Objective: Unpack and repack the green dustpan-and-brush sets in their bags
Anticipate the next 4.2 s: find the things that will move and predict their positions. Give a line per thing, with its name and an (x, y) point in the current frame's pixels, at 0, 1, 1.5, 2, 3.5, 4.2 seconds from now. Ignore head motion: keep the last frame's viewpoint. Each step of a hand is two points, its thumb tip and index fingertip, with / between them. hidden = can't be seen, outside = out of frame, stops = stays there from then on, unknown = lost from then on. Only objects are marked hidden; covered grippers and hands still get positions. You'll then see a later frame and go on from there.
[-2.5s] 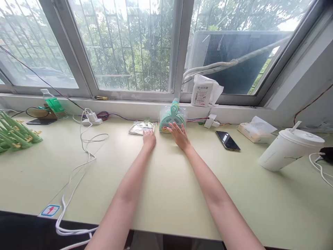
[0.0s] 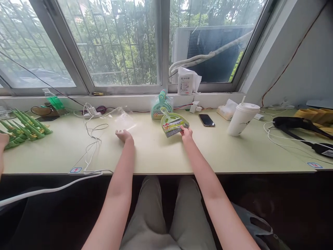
light green dustpan: (173, 124) (159, 128) (168, 137) (161, 131) (166, 137) (175, 137)
green hand brush with grey bristles: (173, 123) (159, 129) (168, 137) (183, 128) (179, 137) (176, 135)
colourful paper label card: (174, 126) (191, 121) (221, 128) stops
right hand: (179, 126)/(183, 124) (193, 121)/(185, 126) (170, 125)/(170, 129) (185, 120)/(182, 123) (174, 132)/(173, 127) (170, 135)/(170, 129)

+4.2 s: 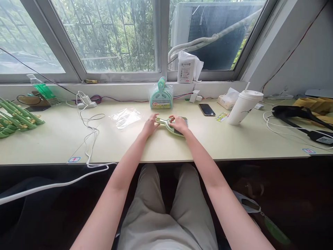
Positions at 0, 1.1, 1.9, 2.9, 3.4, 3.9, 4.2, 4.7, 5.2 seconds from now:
light green dustpan: (175, 127) (172, 121) (162, 119) (162, 119) (157, 117) (169, 120) (168, 118) stops
green hand brush with grey bristles: (175, 125) (171, 122) (162, 120) (162, 120) (158, 118) (168, 119) (167, 118) (168, 116) (170, 116)
colourful paper label card: (222, 117) (222, 117) (207, 122) (175, 128) (177, 120) (170, 121) (170, 120) (171, 120) (174, 118)
left hand: (159, 125)/(160, 116) (163, 117)/(166, 118) (158, 118)/(157, 115) (158, 118)/(157, 115) (154, 117)/(152, 114) (165, 117)/(163, 117) (165, 123)/(162, 116) (165, 122)/(163, 113) (146, 121)/(141, 117)
right hand: (170, 125)/(169, 119) (168, 118)/(176, 109) (206, 128)/(203, 128) (179, 129)/(177, 127) (177, 118)/(178, 118) (162, 123)/(165, 115) (163, 124)/(165, 115) (173, 119)/(173, 115) (175, 119)/(178, 116)

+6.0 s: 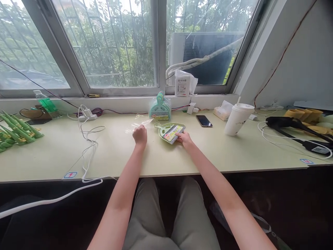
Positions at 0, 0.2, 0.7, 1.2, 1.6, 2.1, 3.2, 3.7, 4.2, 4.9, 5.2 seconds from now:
light green dustpan: (170, 132) (165, 132) (169, 129) (166, 125) (170, 121) (170, 121) (165, 124) (163, 130) (166, 131) (158, 114) (158, 113)
green hand brush with grey bristles: (171, 132) (165, 132) (169, 129) (167, 125) (171, 123) (171, 123) (165, 125) (163, 130) (166, 131) (159, 116) (158, 114)
colourful paper label card: (174, 133) (168, 134) (171, 131) (170, 128) (174, 127) (174, 127) (167, 129) (164, 133) (166, 136) (159, 120) (158, 118)
clear plastic bag: (139, 125) (147, 123) (153, 120) (156, 116) (166, 118) (167, 119) (164, 123) (162, 129) (166, 130) (158, 113) (158, 111)
left hand: (144, 128)/(145, 127) (150, 129)/(152, 127) (157, 130)/(159, 128) (144, 119)/(144, 118) (167, 131)/(168, 127) (167, 130)/(168, 126) (160, 132)/(161, 127) (158, 134)/(160, 132) (161, 132)/(164, 133) (152, 121)/(151, 120) (151, 118)/(150, 118)
right hand: (175, 134)/(177, 131) (171, 134)/(172, 130) (174, 132)/(175, 130) (171, 129)/(173, 128) (174, 128)/(176, 127) (174, 127)/(176, 126) (179, 129)/(177, 129) (175, 129)/(175, 130) (174, 135)/(177, 125) (167, 120)/(169, 111) (166, 118)/(170, 109)

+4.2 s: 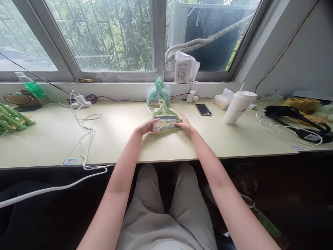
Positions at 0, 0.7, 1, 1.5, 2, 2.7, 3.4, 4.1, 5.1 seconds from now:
light green dustpan: (165, 119) (156, 102) (156, 101) (157, 100) (157, 100) (157, 101) (153, 103) (158, 116) (164, 112)
green hand brush with grey bristles: (165, 119) (157, 104) (156, 103) (157, 101) (157, 101) (157, 102) (154, 104) (158, 116) (165, 111)
colourful paper label card: (164, 124) (157, 108) (156, 106) (157, 105) (157, 105) (156, 107) (153, 108) (160, 120) (170, 115)
clear plastic bag: (164, 118) (156, 101) (156, 99) (157, 98) (157, 98) (156, 99) (153, 101) (158, 115) (163, 111)
left hand: (160, 120)/(163, 121) (150, 109)/(148, 108) (149, 106)/(147, 106) (140, 104)/(138, 104) (143, 115)/(143, 113) (142, 115)/(144, 112) (140, 113)/(139, 109) (153, 116)/(152, 117) (155, 116)/(155, 119)
right hand: (173, 124)/(175, 113) (166, 108)/(168, 99) (164, 106)/(168, 97) (172, 106)/(173, 99) (174, 116)/(170, 113) (168, 109)/(168, 108) (165, 109)/(166, 109) (167, 115)/(167, 114) (169, 117)/(172, 113)

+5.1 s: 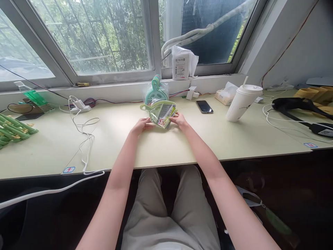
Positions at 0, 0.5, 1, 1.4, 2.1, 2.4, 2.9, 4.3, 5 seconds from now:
light green dustpan: (162, 113) (170, 112) (153, 115) (160, 119) (152, 114) (153, 122) (156, 126) (173, 125) (165, 119)
green hand brush with grey bristles: (163, 112) (171, 111) (153, 118) (160, 120) (174, 123) (180, 124) (186, 126) (174, 125) (166, 120)
colourful paper label card: (167, 117) (175, 116) (172, 112) (205, 117) stops
clear plastic bag: (160, 113) (122, 110) (118, 124) stops
left hand: (152, 118)/(153, 120) (119, 119)/(107, 115) (145, 113)/(146, 112) (148, 114)/(151, 113) (141, 114)/(142, 110) (140, 117)/(141, 118) (147, 121)/(144, 125) (157, 126)/(161, 128) (159, 117)/(158, 112)
right hand: (167, 118)/(171, 113) (172, 116)/(176, 113) (174, 113)/(171, 114) (186, 106)/(180, 109) unknown

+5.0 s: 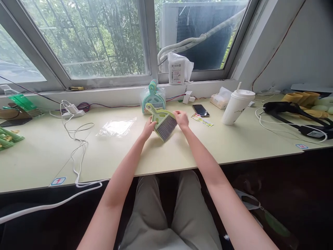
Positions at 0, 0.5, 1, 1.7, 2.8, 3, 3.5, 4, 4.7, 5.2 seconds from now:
light green dustpan: (163, 123) (148, 119) (155, 114) (156, 117) (157, 117) (160, 117) (160, 121) (159, 122) (162, 121) (161, 117)
green hand brush with grey bristles: (164, 124) (149, 119) (156, 115) (157, 118) (158, 117) (161, 117) (161, 121) (160, 122) (163, 121) (161, 117)
colourful paper label card: (202, 121) (168, 130) (165, 127) (160, 122) (163, 121) (164, 119) (165, 121) (164, 124) (166, 123) (164, 120)
clear plastic bag: (117, 128) (117, 128) (117, 128) (117, 128) (117, 128) (117, 128) (125, 121) (128, 127) (134, 119) (141, 110)
left hand: (157, 122)/(156, 117) (141, 119)/(140, 116) (154, 119)/(150, 114) (151, 117)/(149, 114) (160, 126)/(151, 114) (155, 120)/(147, 114) (136, 129)/(140, 127) (140, 130)/(142, 128) (132, 125)/(136, 118) (150, 120)/(148, 111)
right hand: (175, 114)/(175, 115) (165, 127)/(165, 125) unknown

